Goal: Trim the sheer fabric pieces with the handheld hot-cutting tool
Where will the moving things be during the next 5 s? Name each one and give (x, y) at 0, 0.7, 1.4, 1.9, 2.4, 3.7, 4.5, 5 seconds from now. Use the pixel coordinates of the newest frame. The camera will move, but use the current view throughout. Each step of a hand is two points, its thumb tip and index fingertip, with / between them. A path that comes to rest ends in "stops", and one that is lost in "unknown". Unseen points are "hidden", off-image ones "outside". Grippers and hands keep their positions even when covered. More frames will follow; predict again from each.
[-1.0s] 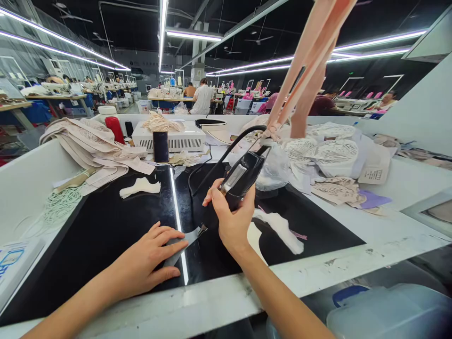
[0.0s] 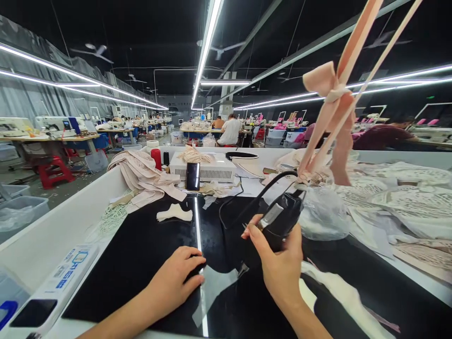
sheer fabric piece: (214, 284) (208, 288) (187, 249) (177, 209) (175, 210) hidden hidden hidden
left hand: (201, 278)/(209, 265) (203, 273)/(205, 278) (187, 242)/(185, 234) (176, 202)/(174, 197) (178, 209)/(177, 201) unknown
right hand: (249, 221)/(263, 219) (219, 265)/(208, 253) (196, 246)/(198, 251) (183, 208)/(181, 211) (182, 210)/(183, 212) unknown

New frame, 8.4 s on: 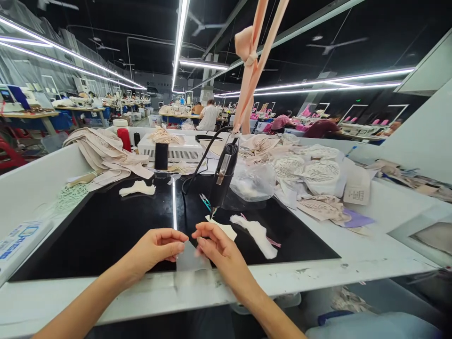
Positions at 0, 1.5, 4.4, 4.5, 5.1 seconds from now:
sheer fabric piece: (189, 257) (152, 253) (159, 237) stops
sheer fabric piece: hidden hidden (244, 227) (244, 227) (256, 229)
left hand: (189, 245)/(189, 243) (148, 239)/(139, 244) unknown
right hand: (198, 239)/(195, 229) (168, 253)/(163, 243) (249, 224)/(247, 232) (249, 224)/(247, 232) (252, 219)/(252, 219)

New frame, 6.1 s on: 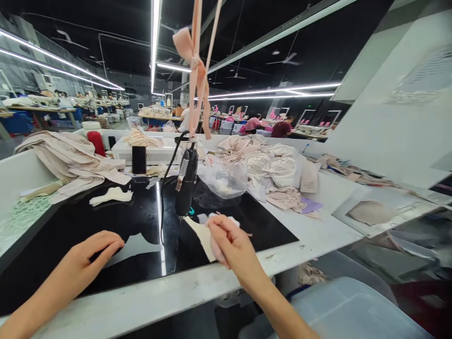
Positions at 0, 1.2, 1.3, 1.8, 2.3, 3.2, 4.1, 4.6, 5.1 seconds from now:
sheer fabric piece: (218, 237) (130, 268) (129, 268) (116, 275) (122, 272) (134, 255) (139, 245) stops
left hand: (121, 249)/(123, 250) (112, 255)/(101, 274) (111, 255)/(101, 275) (112, 253)/(104, 271) (100, 279)/(94, 291) (139, 246)/(133, 261) (131, 245)/(128, 254) stops
right hand: (210, 221)/(209, 228) (147, 267)/(161, 279) (149, 264)/(163, 280) (129, 317)/(148, 313) (156, 248)/(148, 258) (141, 246)/(144, 244) (150, 242)/(146, 247) stops

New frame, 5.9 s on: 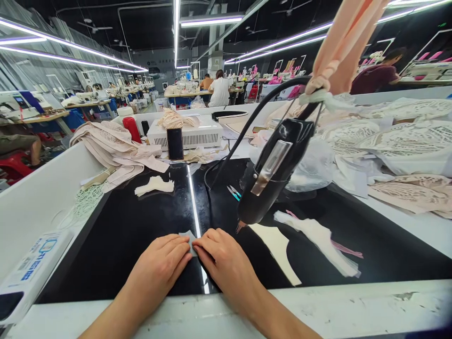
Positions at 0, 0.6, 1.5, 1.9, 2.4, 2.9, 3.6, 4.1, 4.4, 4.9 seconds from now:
black handheld hot-cutting tool: (274, 169) (274, 169) (227, 178) (222, 183) (224, 182) (219, 181) (219, 184) (215, 184) (228, 181) (262, 194)
sheer fabric piece: (189, 243) (201, 255) stops
left hand: (189, 254)/(193, 248) (197, 264)/(198, 251) (201, 271)/(200, 257) (203, 271)/(201, 259) (203, 271)/(201, 259) (201, 270)/(200, 257) (202, 270)/(201, 258) (203, 269)/(201, 259) (212, 282)/(204, 259) (202, 280)/(206, 260)
right hand: (199, 243)/(194, 251) (277, 219)/(298, 202) (201, 198)/(209, 181) (191, 198)/(209, 184) (195, 193)/(210, 185) (190, 193)/(205, 186) (193, 190)/(206, 180) (189, 191)/(199, 184) (201, 192)/(214, 179) (230, 205)/(243, 197)

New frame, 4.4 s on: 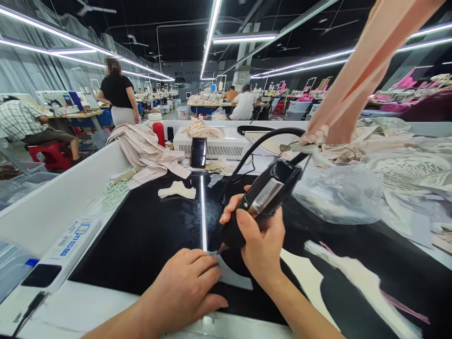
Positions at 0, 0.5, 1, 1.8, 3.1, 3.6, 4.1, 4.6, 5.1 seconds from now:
black handheld hot-cutting tool: (261, 200) (308, 223) (317, 229) (311, 224) (308, 228) (314, 237) (320, 237) (324, 233) (328, 231)
left hand: (231, 303)/(222, 276) (220, 298)/(224, 277) (219, 300)/(221, 277) (231, 307)/(232, 281) (231, 308)/(235, 288) (232, 309)/(236, 287) (202, 300)/(211, 283) (175, 297)/(183, 282) (181, 302)/(191, 289)
right hand: (235, 206)/(247, 196) (267, 226)/(281, 219) (274, 230)/(293, 232) (271, 230)/(287, 226) (269, 236)/(286, 233) (273, 243)/(291, 242) (278, 239)/(290, 228) (284, 236)/(293, 216) (284, 234)/(294, 216)

